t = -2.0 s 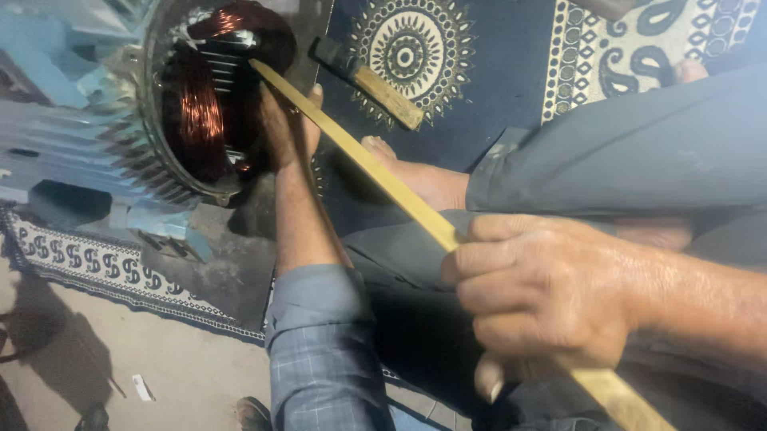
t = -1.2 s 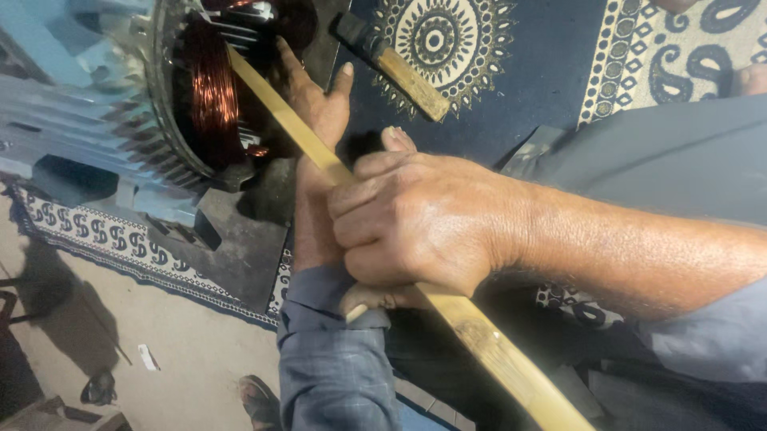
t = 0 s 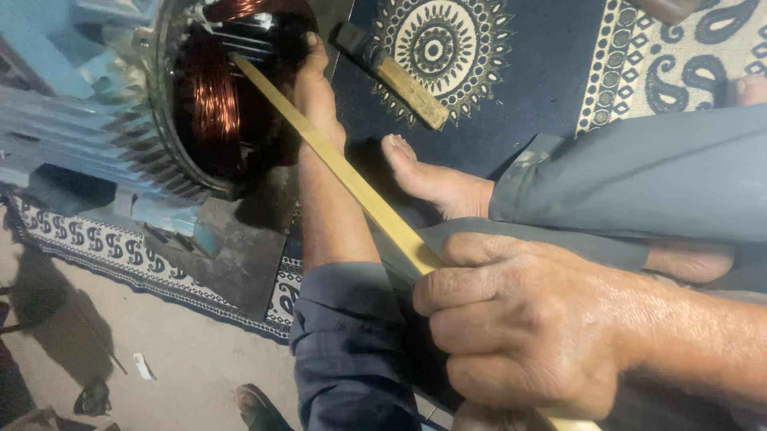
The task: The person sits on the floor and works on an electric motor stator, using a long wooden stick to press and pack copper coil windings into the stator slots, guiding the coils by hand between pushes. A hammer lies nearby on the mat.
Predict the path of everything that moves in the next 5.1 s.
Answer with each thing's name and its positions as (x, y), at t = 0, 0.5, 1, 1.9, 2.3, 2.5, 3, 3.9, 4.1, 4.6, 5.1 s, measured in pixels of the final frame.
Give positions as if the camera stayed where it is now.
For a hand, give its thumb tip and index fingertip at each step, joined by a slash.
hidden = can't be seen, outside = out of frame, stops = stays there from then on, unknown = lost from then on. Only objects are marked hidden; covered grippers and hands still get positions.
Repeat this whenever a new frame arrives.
long wooden stick: (425, 263) (388, 243) (413, 271) (346, 232) (381, 237) (439, 254) (341, 232) (346, 256) (353, 258) (374, 284) (429, 275)
left hand: (321, 40)/(282, 47) (347, 60)/(288, 38) (357, 35)/(317, 28) (369, 52)/(348, 43) (360, 65)/(334, 56) (369, 62)/(336, 50) (369, 72)/(342, 44) (363, 77)/(325, 39) (370, 73)/(332, 37) (364, 73)/(324, 38) (372, 74)/(331, 38)
right hand: (487, 421)/(494, 371) (498, 395)/(486, 364) (575, 395)/(539, 380) (434, 382)/(438, 341) (429, 390)/(468, 332) (499, 427)/(538, 368) (405, 378)/(440, 319) (405, 405)/(434, 339) (400, 401)/(447, 339) outside/(474, 377) outside/(521, 370)

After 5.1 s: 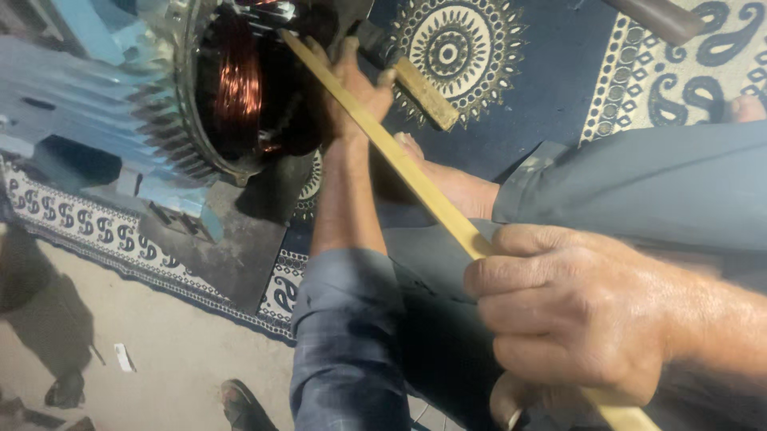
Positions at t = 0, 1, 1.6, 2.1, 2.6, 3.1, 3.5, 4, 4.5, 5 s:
long wooden stick: (473, 242) (485, 215) (499, 83) (457, 94) outside outside outside stops
copper wire coil: (238, 84) (238, 84) (238, 84) (240, 79) (197, 86) (214, 83) (257, 69) (266, 76) (269, 80) (264, 82)
left hand: (389, 73)/(352, 36) (404, 73)/(359, 35) (394, 52)/(369, 34) (345, 58)/(308, 38) (321, 24)/outside (313, 9)/outside (301, 52)/(300, 66) (314, 53)/(301, 37) (326, 59)/(297, 34) (323, 57)/(292, 14)
right hand: (511, 404)/(541, 347) (625, 393)/(617, 371) (511, 187)/(522, 160) (489, 169)/(488, 154) (477, 97)/(476, 82) (463, 72)/(448, 49) (340, 42)/(367, 69) (331, 45)/(336, 44) (342, 58)/(349, 50) (319, 52)/(343, 42)

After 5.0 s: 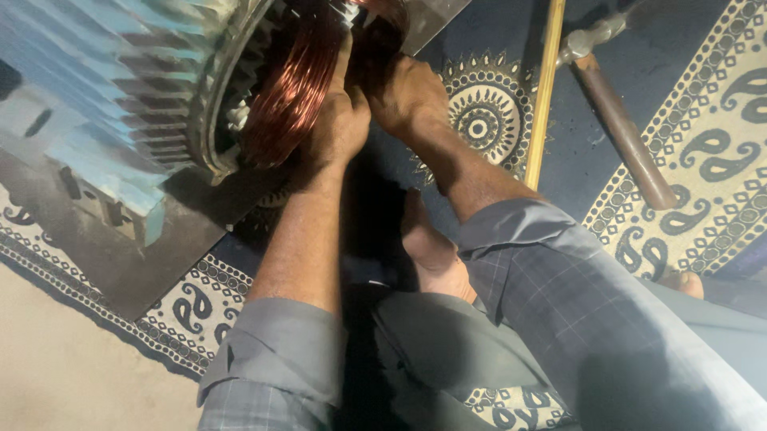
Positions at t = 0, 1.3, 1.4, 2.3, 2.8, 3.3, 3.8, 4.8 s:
long wooden stick: (544, 96) (580, 110) (577, 109) (588, 97) (560, 98) (565, 87) (563, 77) (552, 36)
left hand: (357, 86)/(346, 30) (400, 140)/(369, 95) (403, 139)/(369, 89) (396, 148)/(363, 87) (398, 140)/(363, 85) (396, 134)/(368, 79) (395, 125)/(366, 70) (368, 91)/(348, 79)
right hand: (356, 79)/(380, 78) (477, 309)/(489, 299) (479, 306)/(490, 295) (481, 296)/(488, 284) (478, 286)/(484, 272) (475, 291)/(488, 279) (476, 286)/(491, 271) (488, 241)/(522, 206)

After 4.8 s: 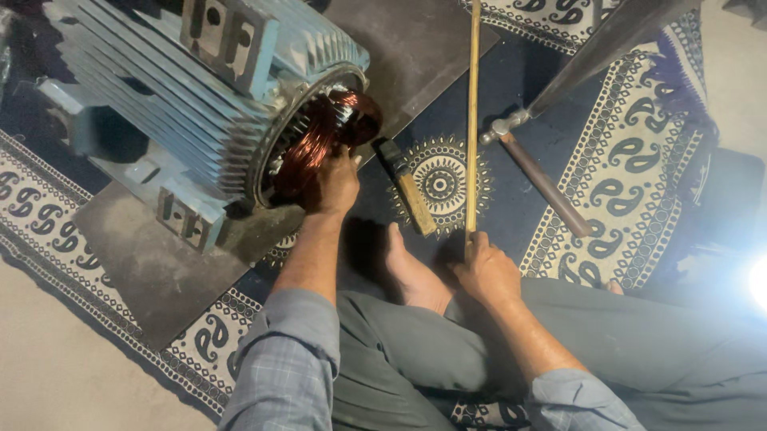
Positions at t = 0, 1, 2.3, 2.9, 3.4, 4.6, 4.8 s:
long wooden stick: (473, 122) (476, 128) (470, 131) (470, 132) (470, 134) (471, 143) (471, 142)
left hand: (359, 160)/(346, 153) (364, 170)/(336, 133) (405, 212)/(397, 200) (369, 160)/(357, 156) (373, 188)/(358, 183) (391, 215)/(391, 212) (391, 215)/(391, 211)
right hand: (452, 263)/(476, 237) (470, 254)/(479, 245) (472, 263)/(476, 248) (446, 280)/(458, 264) (446, 275)/(457, 261) (445, 279)/(454, 266) (445, 280)/(455, 267)

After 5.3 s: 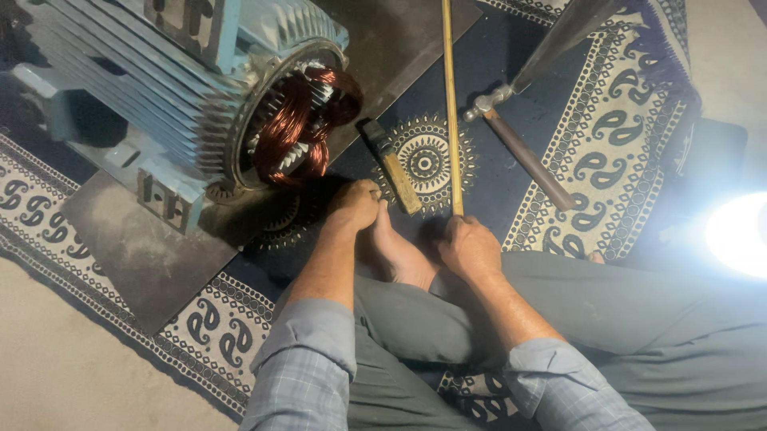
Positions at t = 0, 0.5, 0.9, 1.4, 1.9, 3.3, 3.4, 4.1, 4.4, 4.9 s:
left hand: (376, 195)/(378, 190) (378, 195)/(378, 190) (378, 195)/(378, 190) (377, 194)/(377, 189) (382, 185)/(374, 183) (385, 185)/(376, 183) (385, 185)/(376, 182) (385, 186)/(376, 181) (385, 185)/(375, 181) (392, 184)/(379, 179)

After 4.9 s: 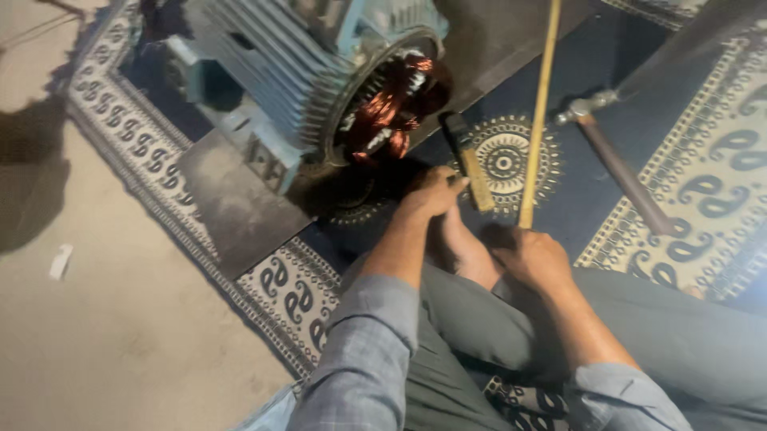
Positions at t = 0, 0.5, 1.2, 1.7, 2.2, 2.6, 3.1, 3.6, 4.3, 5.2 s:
long wooden stick: (541, 113) (541, 113) (538, 119) (527, 114) (523, 114) (518, 120) (518, 139) (519, 159) (518, 164) (509, 128)
left hand: (468, 180)/(454, 174) (468, 181)/(458, 176) (467, 183)/(455, 177) (466, 184)/(455, 179) (466, 185)/(454, 178) (466, 185)/(455, 181) (465, 187)/(453, 182) (470, 203)/(455, 190) (470, 201)/(455, 189) (474, 197)/(460, 186)
right hand: (497, 253)/(508, 238) (514, 243)/(534, 221) (521, 245)/(544, 225) (529, 233)/(542, 221) (527, 230)/(545, 216) (520, 237)/(541, 215) (516, 241)/(537, 218) (515, 247)/(535, 226) (515, 246)/(535, 223) (512, 242)/(531, 221)

